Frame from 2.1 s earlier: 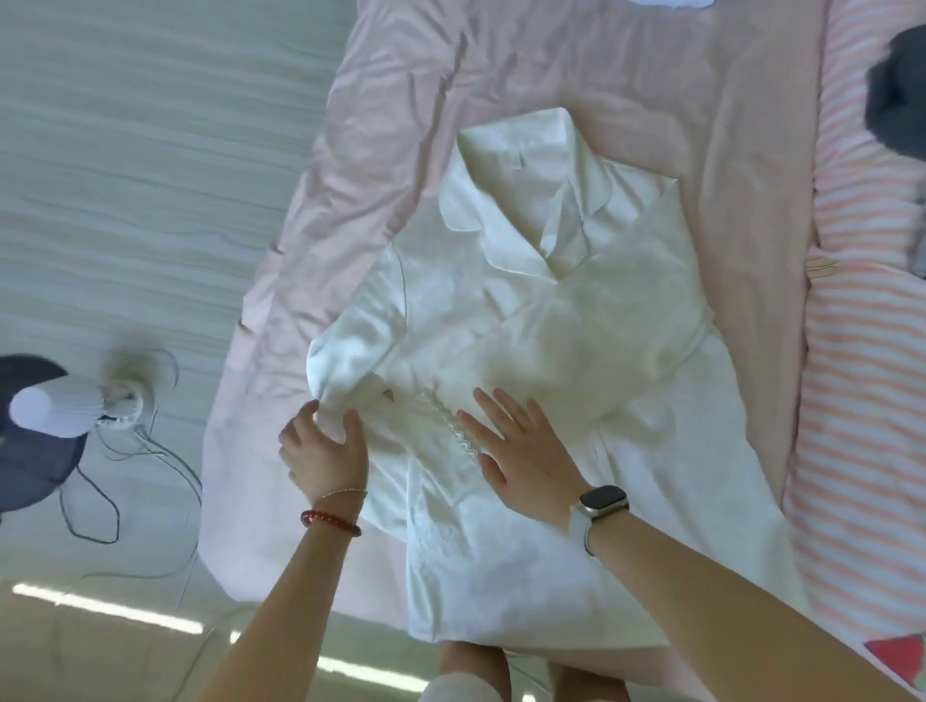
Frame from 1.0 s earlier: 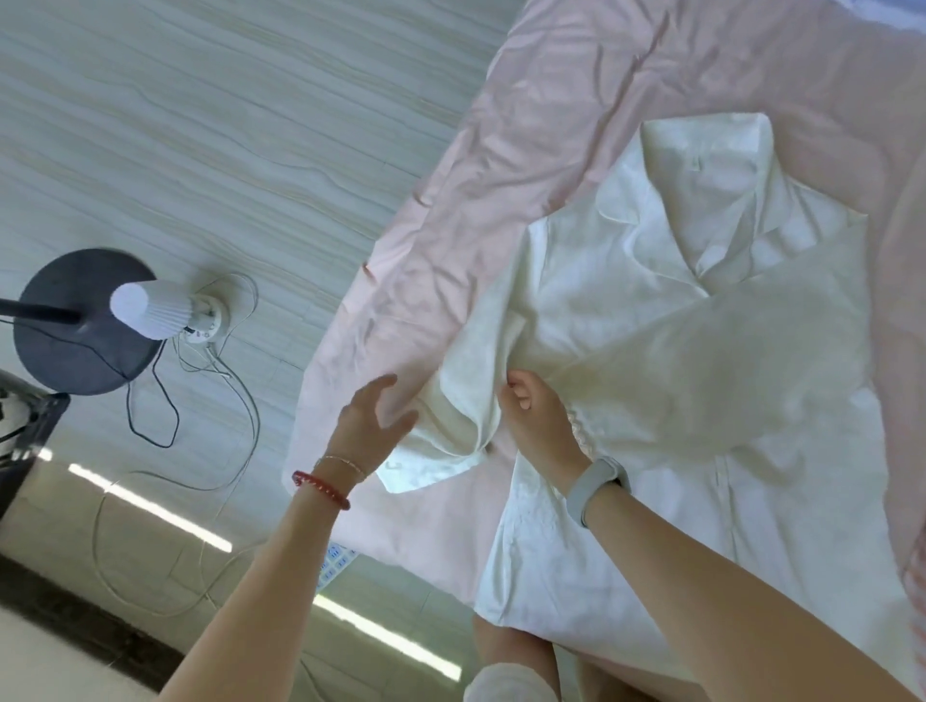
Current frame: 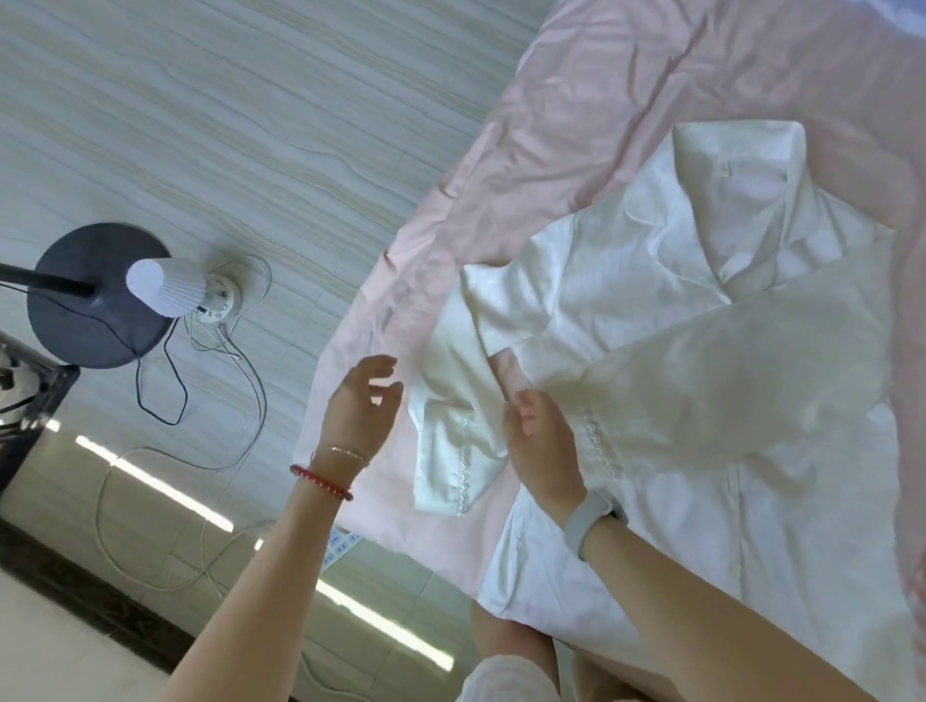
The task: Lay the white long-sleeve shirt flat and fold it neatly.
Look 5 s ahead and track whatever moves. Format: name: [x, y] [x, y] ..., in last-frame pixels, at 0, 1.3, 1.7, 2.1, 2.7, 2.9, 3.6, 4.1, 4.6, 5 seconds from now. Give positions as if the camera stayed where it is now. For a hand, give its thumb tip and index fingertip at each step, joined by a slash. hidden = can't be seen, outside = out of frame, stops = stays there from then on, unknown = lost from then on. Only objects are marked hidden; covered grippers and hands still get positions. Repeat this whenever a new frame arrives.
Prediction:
white long-sleeve shirt: [709, 412] [762, 422] [740, 431] [729, 425] [705, 411] [727, 393] [722, 362] [791, 494] [745, 511] [717, 501]
left hand: [394, 382]/[394, 361] [714, 294]/[683, 287] [743, 330]/[725, 329] [737, 295]/[718, 294] [640, 333]/[623, 290] [656, 281]/[630, 248] [693, 186]/[667, 201] [714, 407]/[681, 394] [613, 405]/[571, 382] [530, 347]/[550, 380]
right hand: [509, 401]/[511, 399] [712, 426]/[733, 383] [845, 528]/[856, 527] [891, 483]/[889, 477] [791, 477]/[789, 452] [833, 395]/[825, 372] [822, 202]/[851, 215] [918, 439]/[902, 443] [866, 503]/[834, 477] [802, 391]/[794, 354]

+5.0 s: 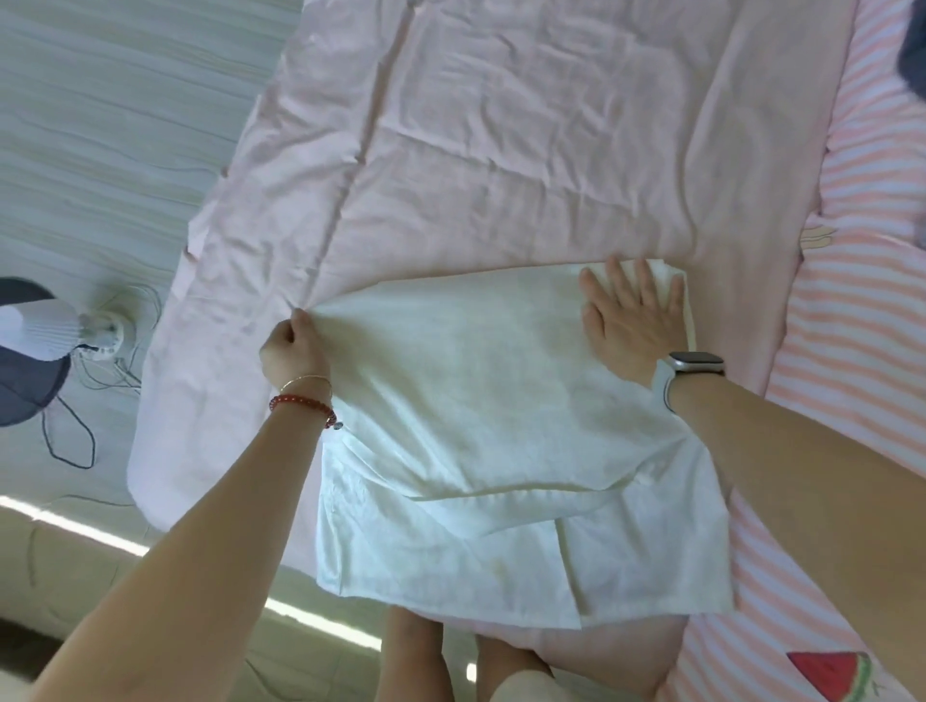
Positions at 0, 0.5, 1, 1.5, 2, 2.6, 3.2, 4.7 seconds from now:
white long-sleeve shirt: [514, 434] [514, 432] [507, 314] [501, 363] [497, 369] [505, 368] [508, 367] [384, 348]
left hand: [292, 313]/[311, 341] [397, 326]/[389, 287] [327, 148]/[315, 142] [324, 394]/[337, 387] [446, 343]/[432, 289] [414, 307]/[382, 267] [532, 414]/[523, 360] [387, 386]/[392, 335]
right hand: [588, 305]/[585, 270] [606, 283]/[605, 260] [705, 143]/[721, 138] [675, 454]/[670, 430] [564, 365]/[561, 323] [684, 333]/[715, 307] [673, 373]/[677, 378] [478, 419]/[489, 384]

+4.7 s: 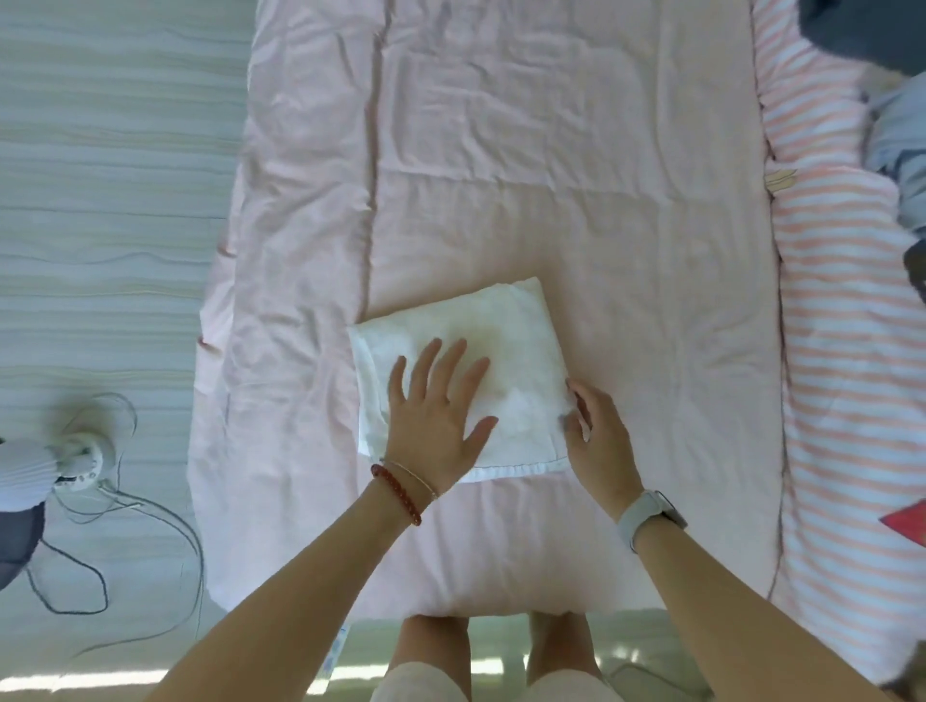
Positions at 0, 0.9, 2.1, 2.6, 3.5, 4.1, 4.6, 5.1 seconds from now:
white long-sleeve shirt: [466, 376] [465, 391] [487, 410] [60, 660] outside outside outside outside
left hand: [492, 410]/[476, 361] [480, 472]/[467, 424] [424, 381]/[405, 400] outside outside outside outside outside
right hand: [570, 414]/[567, 380] [591, 434]/[589, 419] [545, 392]/[557, 376] [68, 651]/[89, 613] outside outside outside outside

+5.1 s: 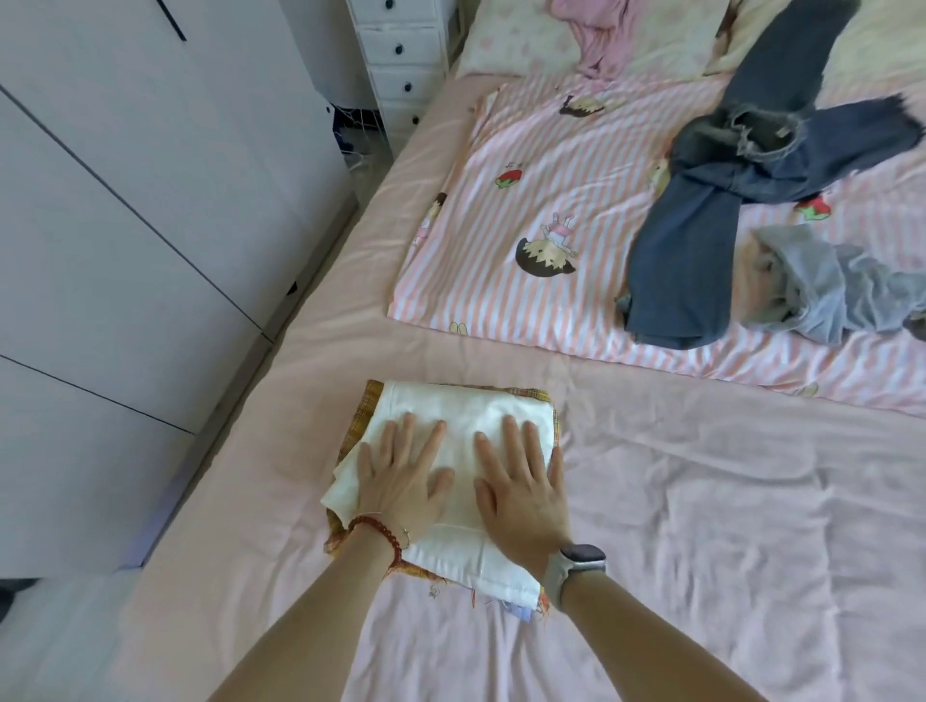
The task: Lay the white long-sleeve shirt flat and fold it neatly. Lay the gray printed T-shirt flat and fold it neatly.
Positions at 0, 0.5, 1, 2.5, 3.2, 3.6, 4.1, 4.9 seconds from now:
gray T-shirt with dog print: [832, 287] [832, 287] [832, 287] [832, 287] [832, 287] [832, 287] outside outside
left hand: [444, 464]/[436, 414] outside outside outside outside outside/[912, 285] outside outside
right hand: [482, 474]/[481, 426] outside unknown

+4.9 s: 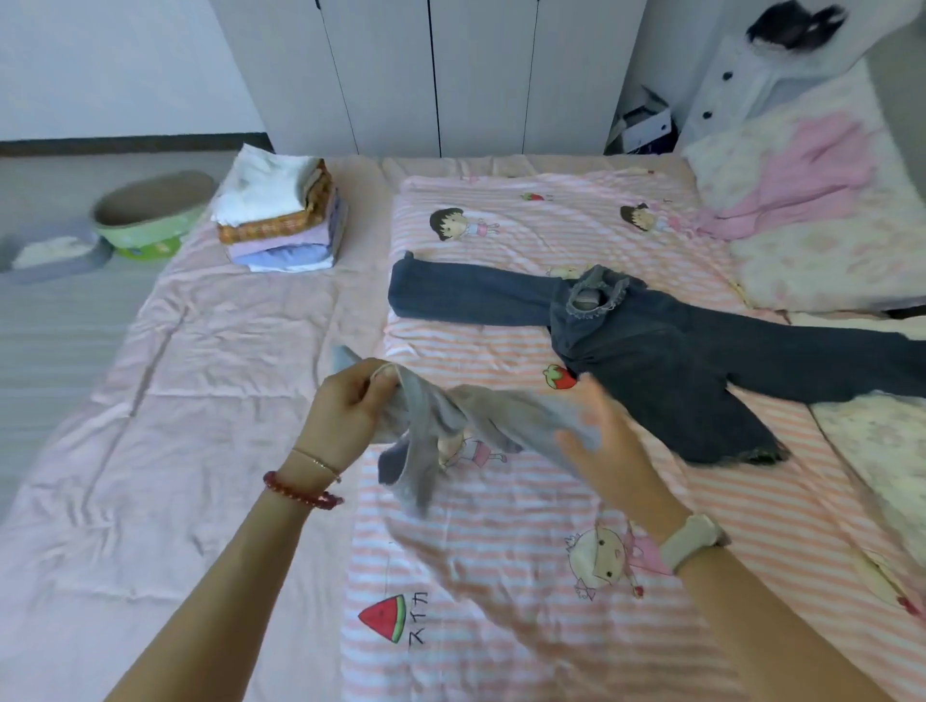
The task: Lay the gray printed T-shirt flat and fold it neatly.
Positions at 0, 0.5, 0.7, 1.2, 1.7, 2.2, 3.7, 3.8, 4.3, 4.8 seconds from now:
gray T-shirt with dog print: [456, 417] [434, 388] [480, 424] [494, 416] [485, 452] [493, 460] [499, 508] [499, 508] [501, 498] [508, 497]
left hand: [394, 364]/[402, 392] [385, 260]/[388, 304] [358, 281]/[353, 294] [394, 185]/[393, 193] [413, 470]/[395, 468] [410, 513]/[399, 530] [483, 542]/[485, 515] [520, 504]/[518, 466] [559, 483]/[548, 447] [479, 442]/[476, 429]
right hand: [551, 427]/[568, 371] [513, 417]/[508, 398] [587, 385]/[587, 373] [646, 214]/[646, 235] [579, 486]/[585, 484] [609, 513]/[604, 520] [597, 513]/[593, 501] [608, 462]/[604, 459] [613, 416]/[615, 418] [527, 410]/[521, 396]

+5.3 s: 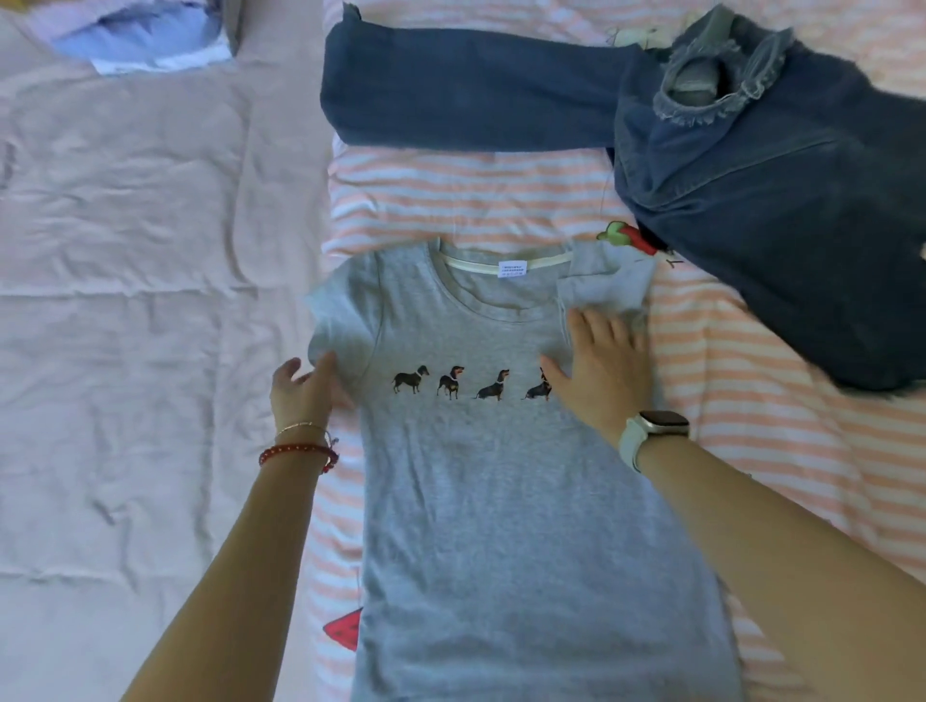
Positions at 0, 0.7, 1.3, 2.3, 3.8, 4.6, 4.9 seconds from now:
gray T-shirt with dog print: [521, 470] [530, 460] [525, 457] [516, 478] [520, 450] [539, 530] [540, 556]
left hand: [343, 351]/[326, 359] [508, 326]/[497, 291] [510, 300]/[512, 312] [337, 348]/[340, 378] [434, 284]/[417, 228] [426, 391]/[424, 388] [427, 568]/[433, 564]
right hand: [546, 353]/[577, 307] [592, 350]/[584, 307] [551, 376]/[570, 324] [465, 391]/[466, 347] [555, 293]/[551, 260] [627, 389]/[625, 368] [678, 526]/[667, 519]

